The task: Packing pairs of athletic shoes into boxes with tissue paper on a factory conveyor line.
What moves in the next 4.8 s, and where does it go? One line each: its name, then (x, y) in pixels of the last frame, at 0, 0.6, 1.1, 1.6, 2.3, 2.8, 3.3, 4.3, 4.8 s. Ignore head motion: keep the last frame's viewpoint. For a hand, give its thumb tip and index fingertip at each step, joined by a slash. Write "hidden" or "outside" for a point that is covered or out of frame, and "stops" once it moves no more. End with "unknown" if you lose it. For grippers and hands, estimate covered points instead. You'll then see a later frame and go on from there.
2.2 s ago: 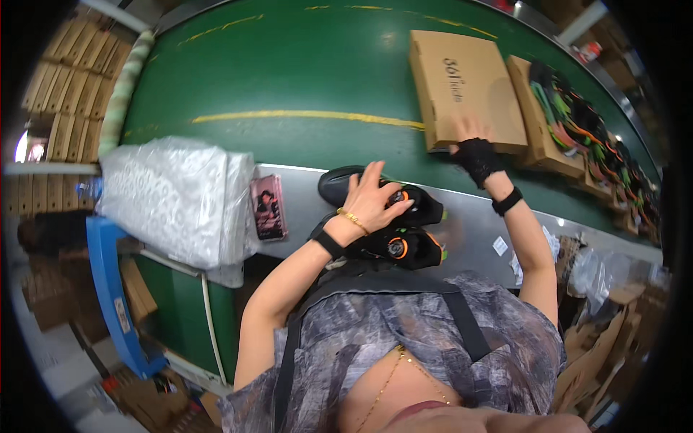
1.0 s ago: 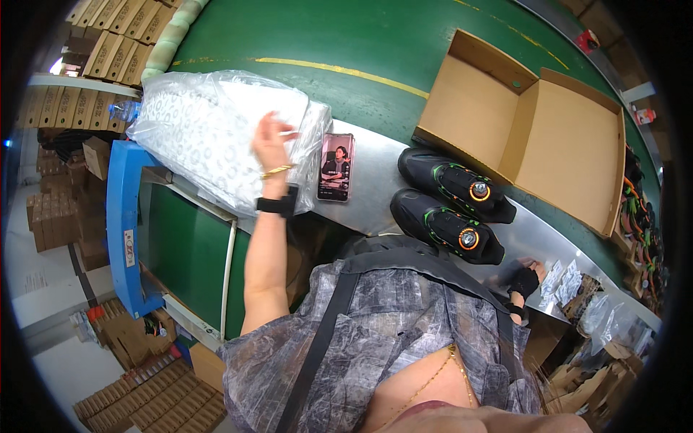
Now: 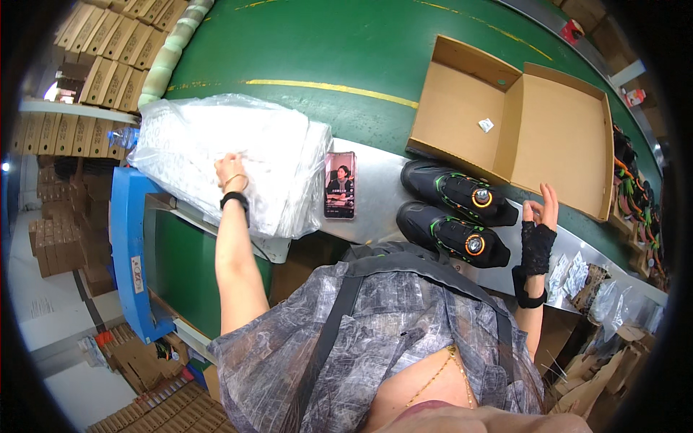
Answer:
brown cardboard shoe box: (511, 126) (511, 126) (511, 126) (511, 126) (511, 126) (511, 126) (511, 126) (482, 106) (423, 93)
black and green athletic shoe: (453, 235) (453, 235) (453, 235) (451, 234) (444, 88) hidden hidden hidden hidden
black and green athletic shoe: (459, 193) (459, 193) (459, 193) (459, 193) (459, 193) (459, 193) (473, 193) (458, 95) hidden
white patterned tissue paper sheet: (236, 157) (395, 76) (518, 124) (507, 124) (500, 98) (484, 106) (477, 110) (477, 110) hidden
left hand: (234, 157)/(231, 158) (500, 77)/(495, 72) (414, 109)/(400, 76) (402, 97)/(398, 102) (405, 92)/(399, 81) (451, 139)/(441, 118) (429, 199)/(442, 158) (453, 100)/(444, 118) (370, 96)/(373, 105)
right hand: (530, 204)/(544, 184) (488, 154)/(495, 130) (622, 217)/(633, 231) (496, 262)/(502, 254) (449, 108)/(450, 118) (527, 138)/(530, 140) (496, 215)/(492, 202) (473, 178)/(480, 163) (457, 153)/(453, 129)

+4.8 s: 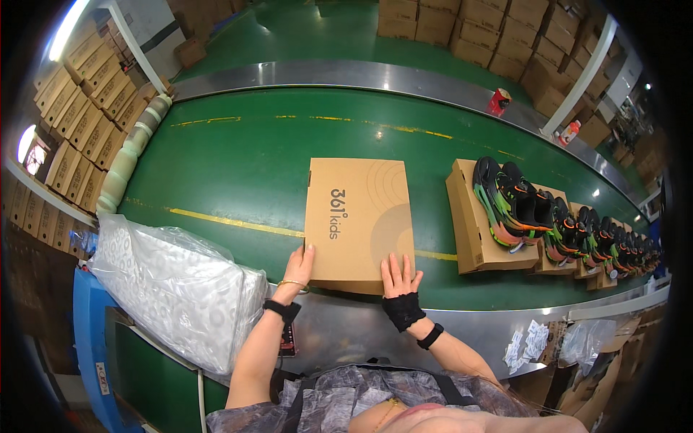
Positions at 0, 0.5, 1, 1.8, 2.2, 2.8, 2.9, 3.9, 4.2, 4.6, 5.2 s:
brown cardboard shoe box: (358, 224) (376, 224) (314, 253) (157, 423) (157, 423) hidden hidden hidden hidden hidden hidden
brown cardboard shoe box: (487, 222) (487, 222) (487, 222) (487, 222) (487, 222) (487, 222) (487, 222) (478, 236) (478, 247) (459, 255) (459, 255)
black and green athletic shoe: (499, 204) (499, 204) (499, 204) (499, 204) (499, 204) (488, 226) (468, 262) (398, 358) stops
black and green athletic shoe: (526, 200) (526, 200) (526, 200) (526, 200) (526, 200) (517, 224) (504, 247) (410, 324) stops
left hand: (307, 241)/(312, 244) (334, 247)/(338, 253) (240, 316)/(257, 311) (199, 373)/(215, 358) (222, 359)/(237, 350) (262, 346)/(268, 338) (280, 333)/(282, 323) (437, 309)/(430, 274) (401, 306)/(391, 287) (251, 280)/(247, 271) (229, 299)/(215, 287)
right hand: (394, 281)/(388, 261) (414, 283)/(410, 261) (438, 315)/(441, 298) outside (508, 319)/(505, 309) (512, 251)/(516, 234) (500, 298)/(507, 275) (503, 273)/(516, 248) (522, 308)/(529, 304) (500, 351)/(506, 350) (523, 333)/(527, 330)

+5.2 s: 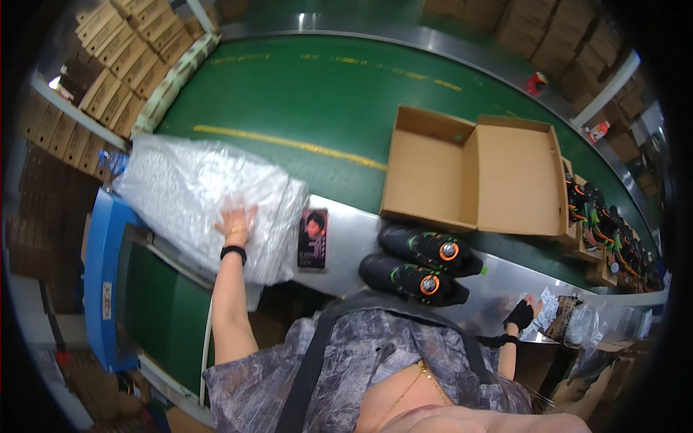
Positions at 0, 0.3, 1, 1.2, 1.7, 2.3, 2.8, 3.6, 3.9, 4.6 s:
black and green athletic shoe: (414, 280) (414, 280) (414, 280) (414, 280) (414, 280) (407, 281) (424, 159) hidden hidden hidden
black and green athletic shoe: (431, 250) (431, 250) (431, 250) (431, 250) (431, 250) (431, 250) (431, 250) (431, 250) (428, 242) (410, 125)
white patterned tissue paper sheet: (211, 200) (219, 203) (341, 160) (398, 141) (491, 154) (493, 187) (466, 165) (451, 163) stops
small white desiccant packet: hidden (546, 244) (468, 203) (432, 187) (432, 187) hidden hidden hidden hidden hidden
left hand: (256, 215)/(243, 203) (234, 206)/(231, 208) (398, 120)/(386, 110) (467, 149)/(458, 113) (364, 141)/(336, 134) (358, 166)/(355, 164) (349, 178)/(346, 168) (408, 219)/(407, 207) (384, 253)/(389, 216) (383, 158)/(393, 174)
right hand: (529, 298)/(533, 297) (549, 243)/(550, 234) (415, 209)/(423, 166) (512, 162)/(512, 164) (585, 230)/(591, 240) (438, 305)/(440, 305) (424, 177)/(430, 181) (488, 248)/(493, 243) (440, 246)/(436, 241) (429, 237)/(432, 217)

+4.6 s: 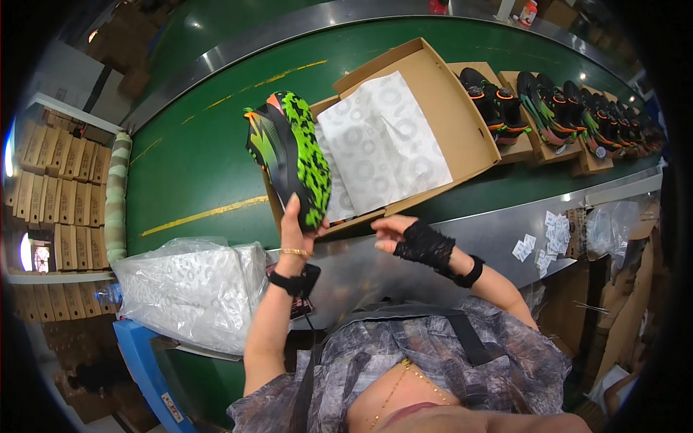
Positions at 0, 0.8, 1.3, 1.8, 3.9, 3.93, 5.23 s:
brown cardboard shoe box: (379, 141) (379, 141) (379, 141) (379, 136) (330, 212) (320, 213) (201, 406)
black and green athletic shoe: (292, 157) (333, 161) (310, 156) (330, 168) hidden hidden hidden
black and green athletic shoe: (484, 103) (484, 103) (484, 103) (484, 103) (484, 103) (484, 103) (395, 161)
black and green athletic shoe: (510, 110) (510, 110) (510, 110) (510, 110) (510, 110) (510, 110) (427, 141)
white patterned tissue paper sheet: (374, 146) (353, 142) (316, 142) (310, 142) hidden hidden hidden
left hand: (294, 196)/(318, 198) (309, 162)/(326, 180) (331, 199)/(324, 204) (323, 192)/(323, 181) (284, 208)/(295, 202) (279, 211)/(291, 205) (217, 329)/(222, 316)
right hand: (381, 248)/(377, 222) (374, 159)/(380, 158) (313, 211)/(301, 196) (380, 154)/(400, 138) (415, 222)/(406, 215) (411, 222)/(401, 215) (417, 184)/(416, 167)

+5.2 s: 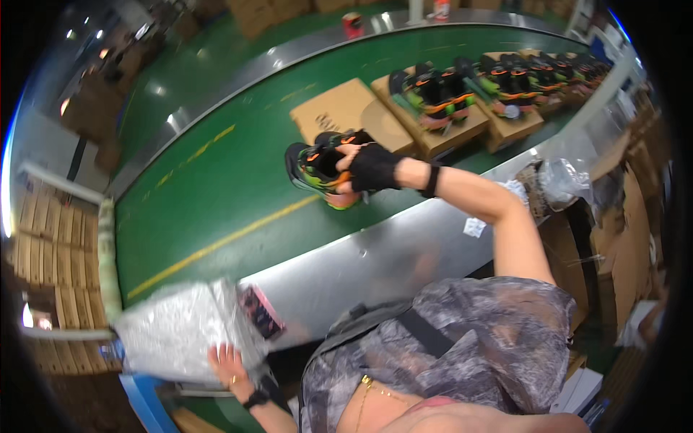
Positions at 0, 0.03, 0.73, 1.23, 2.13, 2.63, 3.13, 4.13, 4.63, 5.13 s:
brown cardboard shoe box: (352, 121) (352, 121) (350, 136) (341, 164) (253, 220) stops
black and green athletic shoe: (321, 175) (317, 188) (359, 289) (359, 289) (359, 289) (359, 289) (359, 289) (359, 289) (359, 289) (316, 287)
black and green athletic shoe: (346, 152) (344, 161) (355, 254) stops
white patterned tissue paper sheet: hidden hidden hidden hidden (181, 340) (181, 340) (188, 339) (284, 205) (319, 202) (278, 193)
small white desiccant packet: hidden hidden hidden hidden (416, 176) (376, 173) (314, 223) stops
left hand: (207, 355)/(212, 345) (210, 347)/(214, 337) (344, 248)/(333, 237) (324, 245)/(313, 237) (198, 339)/(192, 338) (219, 326)/(191, 338) (191, 354)/(189, 358) (269, 227)/(251, 213) (240, 242)/(238, 252) (203, 223)/(202, 224)
right hand: (347, 191)/(344, 177) (351, 204)/(349, 188) (347, 176)/(341, 165) (415, 180)/(422, 167) (398, 181)/(394, 164) (334, 186)/(326, 150) (387, 187)/(379, 172) (425, 121)/(420, 119) (470, 191)/(471, 182) (340, 292)/(340, 284)

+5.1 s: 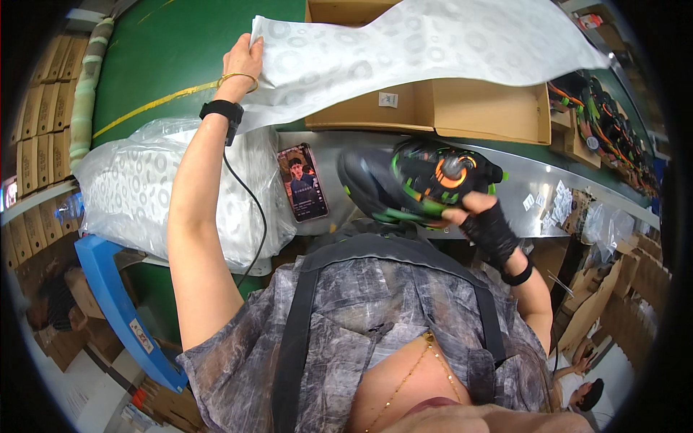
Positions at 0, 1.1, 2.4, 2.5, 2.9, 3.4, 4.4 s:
brown cardboard shoe box: (431, 87) (431, 87) (431, 87) (431, 87) (431, 87) (431, 87) (386, 46)
black and green athletic shoe: (409, 186) (510, 120) hidden hidden hidden hidden hidden
black and green athletic shoe: (468, 165) (468, 165) (468, 165) (448, 168) (410, 153) (325, 38) (353, 49)
white patterned tissue paper sheet: (412, 52) (347, 67) (418, 50) (414, 49) (393, 56) (393, 56) (409, 25)
left hand: (261, 40)/(253, 43) (195, 74)/(196, 73) (355, 88)/(353, 57) (360, 80)/(357, 47) (346, 145)/(342, 82) (310, 59)/(326, 72) (461, 93)/(453, 80)
right hand: (449, 211)/(448, 199) (527, 150)/(526, 141) (514, 166)/(521, 160) (476, 182)/(495, 172) (437, 163)/(463, 136) (424, 139)/(425, 126) (431, 133)/(446, 121)

